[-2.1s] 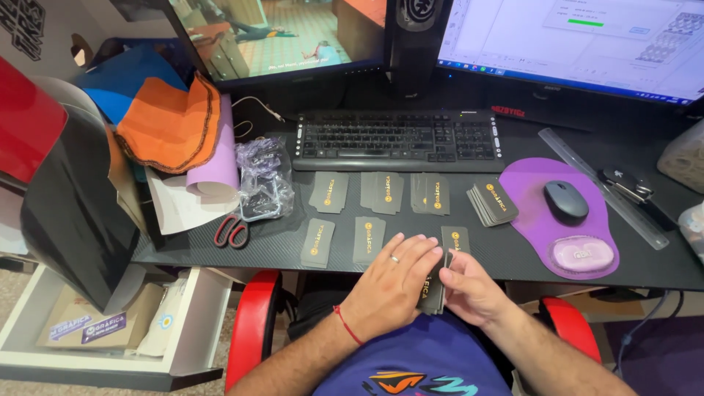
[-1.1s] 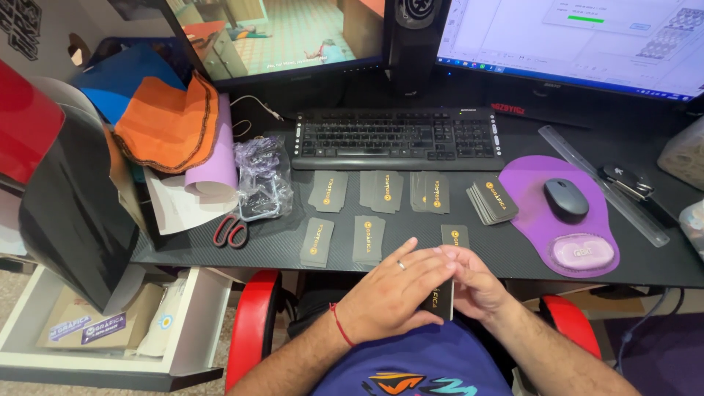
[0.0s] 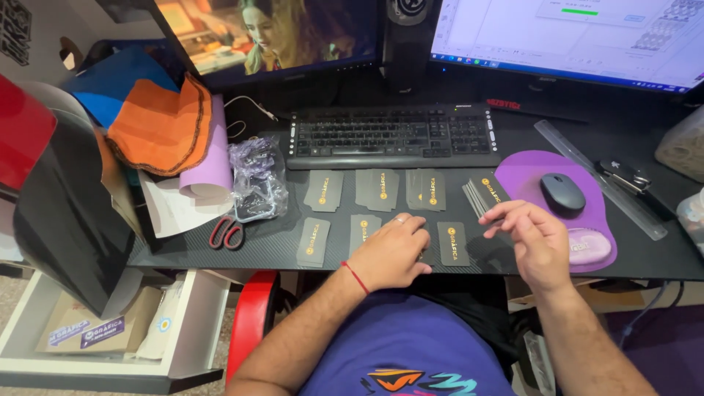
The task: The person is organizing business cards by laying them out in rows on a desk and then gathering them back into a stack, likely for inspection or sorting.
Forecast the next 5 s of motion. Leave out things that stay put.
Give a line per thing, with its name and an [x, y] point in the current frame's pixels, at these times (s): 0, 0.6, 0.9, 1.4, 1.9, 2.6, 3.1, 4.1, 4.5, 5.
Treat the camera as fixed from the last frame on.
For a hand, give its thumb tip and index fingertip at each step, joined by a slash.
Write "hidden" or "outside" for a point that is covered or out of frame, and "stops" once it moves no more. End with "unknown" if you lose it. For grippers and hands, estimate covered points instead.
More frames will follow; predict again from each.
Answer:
stack of black business cards: [363, 232] [363, 232] [374, 248] [432, 282] [428, 297] [421, 293] [388, 253] [376, 243] stops
stack of black business cards: [312, 242] [312, 242] [312, 242] [312, 242] [312, 242] [312, 242] [312, 242] [304, 243] [321, 255] [359, 274]
left hand: [426, 271]/[419, 247] [390, 286]/[375, 229] [376, 284]/[373, 243] [426, 288]/[432, 283] [433, 329]/[436, 281] [438, 323]/[432, 263] [394, 281]/[389, 257] [319, 287]/[324, 223] [324, 253]/[329, 237] [409, 290]/[415, 247]
right hand: [524, 217]/[506, 231] [502, 228]/[491, 242] [477, 238]/[474, 252] [445, 272]/[412, 250] [441, 273]/[416, 253] [432, 284]/[412, 258] [451, 246]/[448, 244] [456, 257]/[443, 255] [424, 278]/[414, 278] [424, 272]/[406, 255]

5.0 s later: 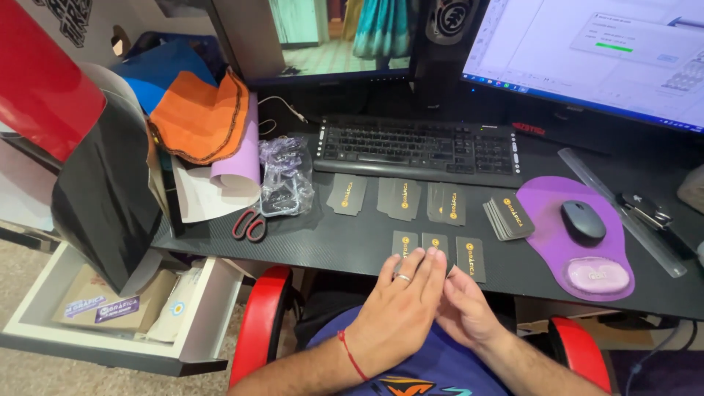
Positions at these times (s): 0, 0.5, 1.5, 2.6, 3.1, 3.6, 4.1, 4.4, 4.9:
stack of black business cards: [381, 278] [438, 308] [414, 289] [373, 249] stops
stack of black business cards: [347, 195] [347, 195] [347, 195] [345, 189] [336, 190] [441, 270] [452, 309] [452, 301] [449, 293]
left hand: [432, 298]/[441, 256] [431, 345]/[452, 265] [405, 322]/[412, 292] [356, 199]/[336, 186] [348, 204]/[338, 181] [439, 282]/[449, 240] [440, 329]/[473, 269] [448, 329]/[466, 257] [451, 325]/[462, 251]
right hand: [443, 284]/[425, 266] [445, 290]/[422, 269] [452, 289]/[436, 283] [478, 272]/[457, 278] [459, 277]/[449, 276] [449, 275]/[462, 276] [454, 291]/[456, 283] [466, 291]/[433, 264] [465, 295]/[437, 258]

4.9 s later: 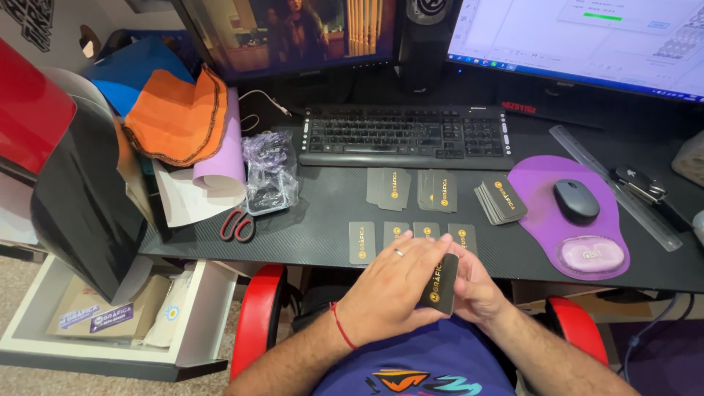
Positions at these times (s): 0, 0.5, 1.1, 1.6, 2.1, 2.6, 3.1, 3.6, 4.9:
stack of black business cards: [362, 242] [362, 242] [362, 242] [362, 242] [367, 244] [368, 256] [424, 299] [422, 312] [338, 181]
stack of black business cards: [439, 284] [443, 264] [315, 183] stops
left hand: [444, 315]/[449, 241] [444, 290]/[432, 291] [315, 198]/[315, 203] [308, 193]/[306, 205] [370, 243]/[365, 231] [365, 264]/[368, 249] [430, 329]/[428, 289] [418, 347]/[430, 292] [347, 196]/[342, 205]
right hand: [456, 284]/[428, 247] [465, 269]/[452, 247] [471, 243]/[457, 251] [469, 247]/[456, 253] [465, 252]/[454, 258] [424, 282]/[423, 282] [435, 284]/[409, 263] [435, 308]/[410, 279] [447, 255]/[438, 272]

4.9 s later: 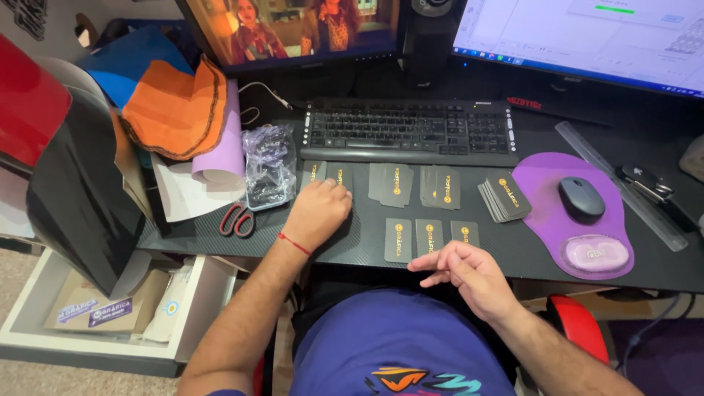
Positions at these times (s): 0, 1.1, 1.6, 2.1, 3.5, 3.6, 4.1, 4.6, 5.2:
stack of black business cards: [391, 184] [391, 184] [391, 184] [395, 179] [417, 191] [435, 224] [451, 269] [445, 298] [445, 307]
left hand: [349, 193]/[344, 201] [342, 192]/[345, 199] [352, 196]/[341, 197] [413, 199]/[386, 191] [414, 211]/[408, 191] [442, 240]/[430, 212] [444, 281]/[431, 234] [443, 345]/[466, 262] [439, 336]/[466, 271]
right hand: [450, 254]/[441, 271] [453, 257]/[441, 268] [453, 257]/[441, 269] [454, 260]/[446, 270] [446, 253]/[442, 246] [448, 250]/[448, 233] [465, 274]/[433, 252] [455, 288]/[424, 253] [462, 278]/[446, 267]

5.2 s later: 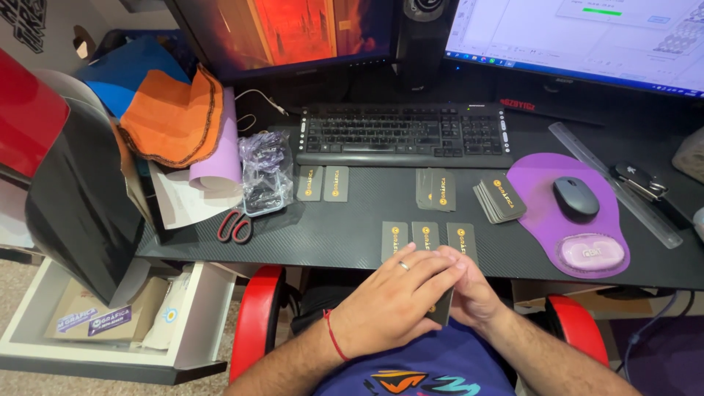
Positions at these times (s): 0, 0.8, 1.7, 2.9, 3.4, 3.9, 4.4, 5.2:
stack of black business cards: [394, 239] [394, 239] [394, 239] [394, 239] [404, 256] [423, 272] [435, 311] [445, 280]
stack of black business cards: [441, 306] [446, 286] [373, 187] [365, 177] stops
left hand: [435, 335]/[460, 270] [441, 300]/[459, 272] [384, 205]/[378, 213] [366, 199]/[366, 204] [401, 285]/[401, 248] [411, 283]/[419, 255] [441, 344]/[444, 282] [444, 312]/[443, 308]
right hand: [457, 277]/[443, 267] [457, 278]/[432, 258] [424, 279]/[423, 297] [422, 294]/[418, 302] [427, 303]/[421, 308] [425, 272]/[418, 273] [448, 289]/[435, 279] [464, 278]/[449, 270]

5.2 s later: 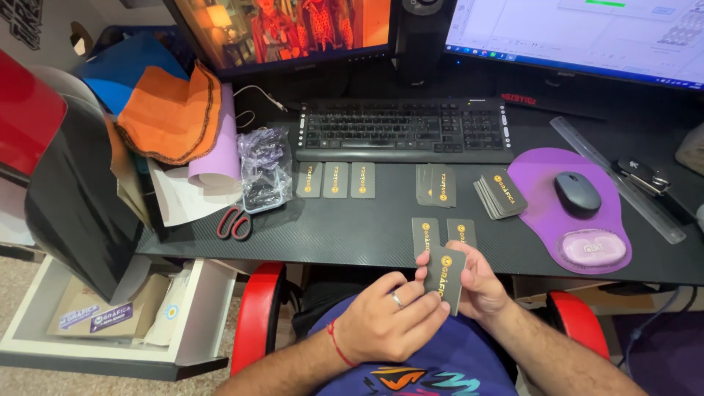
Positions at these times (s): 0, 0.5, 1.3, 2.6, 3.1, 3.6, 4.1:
stack of black business cards: [443, 278] [449, 289] [421, 229] [390, 181] [384, 171] stops
left hand: [443, 310]/[442, 306] [419, 296]/[416, 296] [426, 254]/[423, 249] [380, 191]/[387, 195] [423, 208]/[433, 181] [433, 207]/[435, 188] [438, 187]/[443, 168]
right hand: [463, 276]/[449, 267] [463, 292]/[468, 275] [441, 248]/[440, 242] [438, 268]/[436, 253] [446, 251]/[447, 244] [456, 249]/[457, 239] [472, 225]/[464, 221]

